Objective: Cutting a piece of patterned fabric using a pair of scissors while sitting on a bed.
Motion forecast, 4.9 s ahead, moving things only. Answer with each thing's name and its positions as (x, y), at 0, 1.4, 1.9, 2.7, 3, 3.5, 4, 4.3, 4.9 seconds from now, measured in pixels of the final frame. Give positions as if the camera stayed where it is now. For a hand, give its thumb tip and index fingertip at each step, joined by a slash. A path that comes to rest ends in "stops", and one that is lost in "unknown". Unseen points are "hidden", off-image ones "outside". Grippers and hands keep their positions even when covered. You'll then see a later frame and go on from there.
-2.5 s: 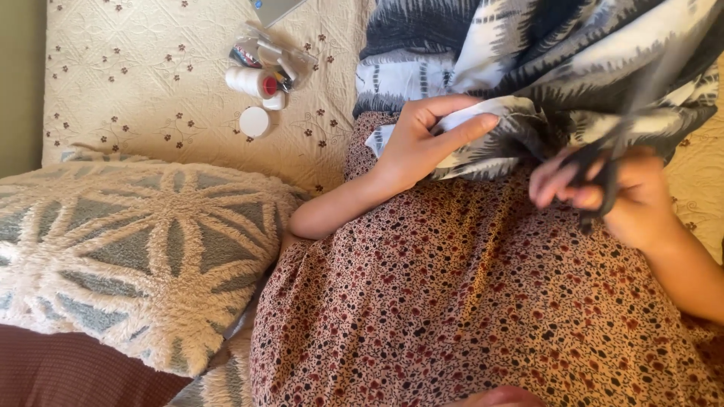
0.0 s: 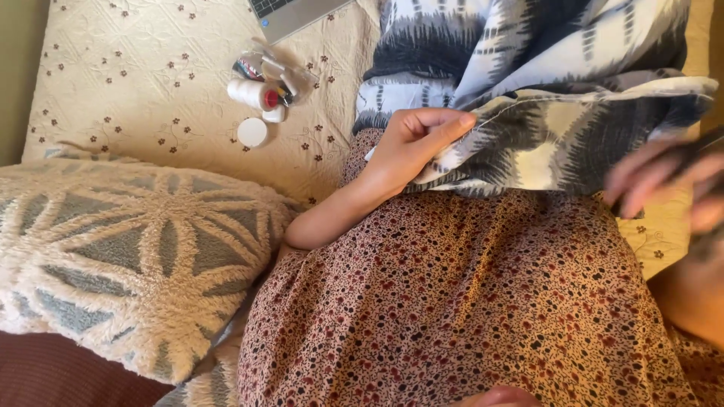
black-handled scissors: (692, 156) (520, 210) (521, 209) (522, 210) (523, 208) (517, 201) (529, 191) (523, 203) (520, 202)
black and white patterned fabric: (537, 102) (525, 108) (527, 111) (524, 111) (524, 112) (525, 112) (533, 110) stops
left hand: (465, 124)/(477, 132) (462, 134)/(475, 140) (471, 149)/(481, 141) (467, 148)/(479, 141) (471, 150)/(478, 140) (477, 158)/(487, 147) (475, 150)/(484, 144) (470, 141)/(479, 135) (475, 150)/(482, 150)
right hand: (700, 263)/(668, 227) (513, 260)/(523, 265) (518, 256)/(519, 263) (525, 257)/(526, 267) (535, 253)/(529, 267) (511, 249)/(515, 256) (528, 240)/(527, 255) (522, 250)/(527, 263) (522, 245)/(521, 259)

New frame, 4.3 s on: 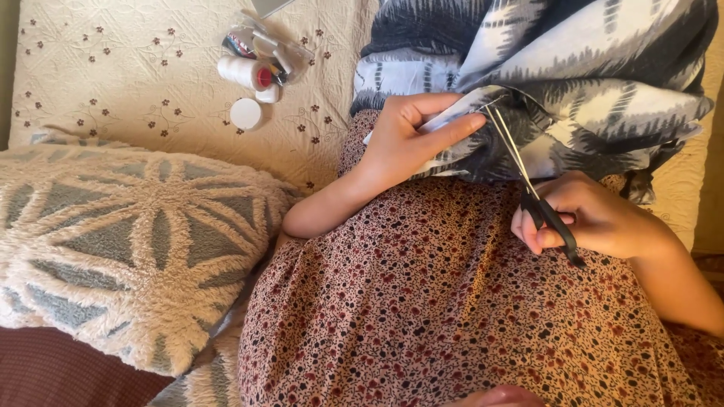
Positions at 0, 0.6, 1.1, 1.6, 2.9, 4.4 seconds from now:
black-handled scissors: (532, 190) (528, 189) (520, 180) (527, 188) (532, 187) (535, 185)
left hand: (475, 124)/(486, 117) (481, 134)/(489, 133) (482, 136)/(492, 128) (472, 119)/(485, 109) (472, 118)/(486, 103) (475, 120)/(488, 100)
right hand: (530, 241)/(533, 253) (529, 236)/(526, 249) (515, 222)/(525, 243) (532, 237)/(529, 250) (537, 236)/(533, 250) (537, 234)/(531, 247)

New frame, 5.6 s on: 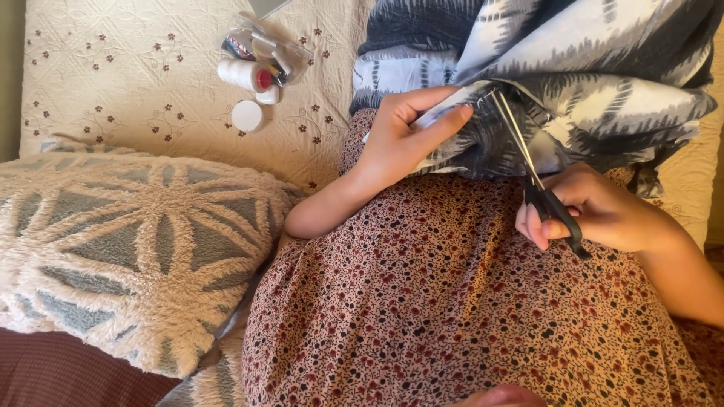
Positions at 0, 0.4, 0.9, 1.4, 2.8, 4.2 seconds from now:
left hand: (467, 114)/(478, 91) (465, 113)/(476, 89) (474, 127)/(487, 106) (462, 115)/(471, 89) (470, 122)/(481, 107) (481, 142)/(488, 130)
right hand: (541, 233)/(539, 248) (540, 232)/(538, 249) (522, 222)/(532, 243) (542, 233)/(540, 248) (539, 231)/(539, 244) (524, 231)/(540, 251)

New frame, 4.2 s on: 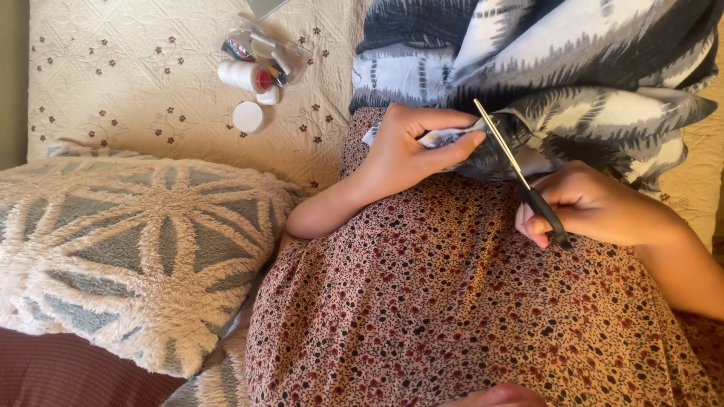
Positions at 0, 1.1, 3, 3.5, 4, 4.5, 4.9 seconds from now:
black-handled scissors: (524, 182) (529, 185) hidden hidden hidden (530, 210) (522, 197)
black and white patterned fabric: (543, 88) (542, 88) (564, 71) (586, 92) (565, 85) (541, 85) (533, 86)
left hand: (477, 139)/(484, 127) (463, 118)/(475, 135) (358, 100)/(364, 119) (323, 81)/(329, 108) (414, 64)/(420, 85) (453, 121)/(464, 101) (455, 123)/(467, 105)

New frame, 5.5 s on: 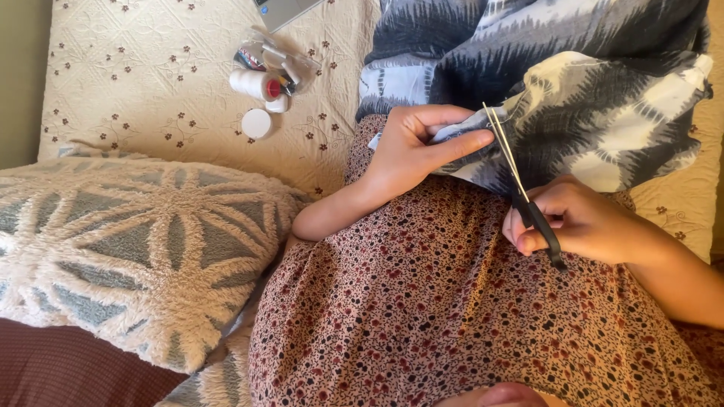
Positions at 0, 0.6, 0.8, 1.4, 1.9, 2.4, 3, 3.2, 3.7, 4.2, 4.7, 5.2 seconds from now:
left hand: (483, 140)/(491, 125) (472, 130)/(479, 112) (471, 130)/(478, 106) (484, 146)/(493, 124) (469, 124)/(478, 103) (479, 138)/(488, 125) (468, 127)/(474, 105) (468, 129)/(473, 108) (478, 142)/(488, 126) (473, 128)/(476, 117) (464, 121)/(472, 106) (473, 131)/(481, 118)
right hand: (513, 250)/(518, 253) (523, 257)/(536, 266) (520, 257)/(534, 266) (516, 245)/(537, 267) (524, 250)/(542, 266) (518, 248)/(537, 266) (524, 255)/(534, 266) (522, 253)/(536, 266) (518, 251)/(533, 267) (531, 252)/(544, 268) stops

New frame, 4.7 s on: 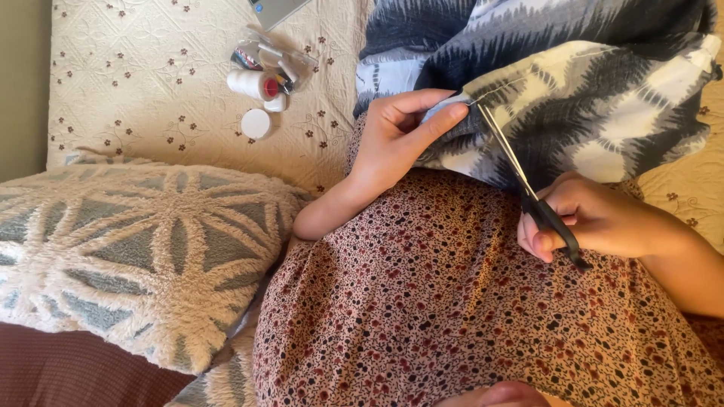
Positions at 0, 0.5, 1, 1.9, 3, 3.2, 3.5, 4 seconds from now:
left hand: (457, 115)/(465, 100) (466, 125)/(474, 111) (475, 135)/(483, 122) (470, 138)/(480, 123) (470, 132)/(476, 122) (459, 119)/(467, 99) stops
right hand: (526, 249)/(546, 261) (526, 247)/(544, 262) (523, 246)/(542, 262) (573, 238)/(573, 269) (555, 252)/(562, 270) (532, 261)/(548, 268) (529, 253)/(542, 264) (527, 253)/(548, 265)

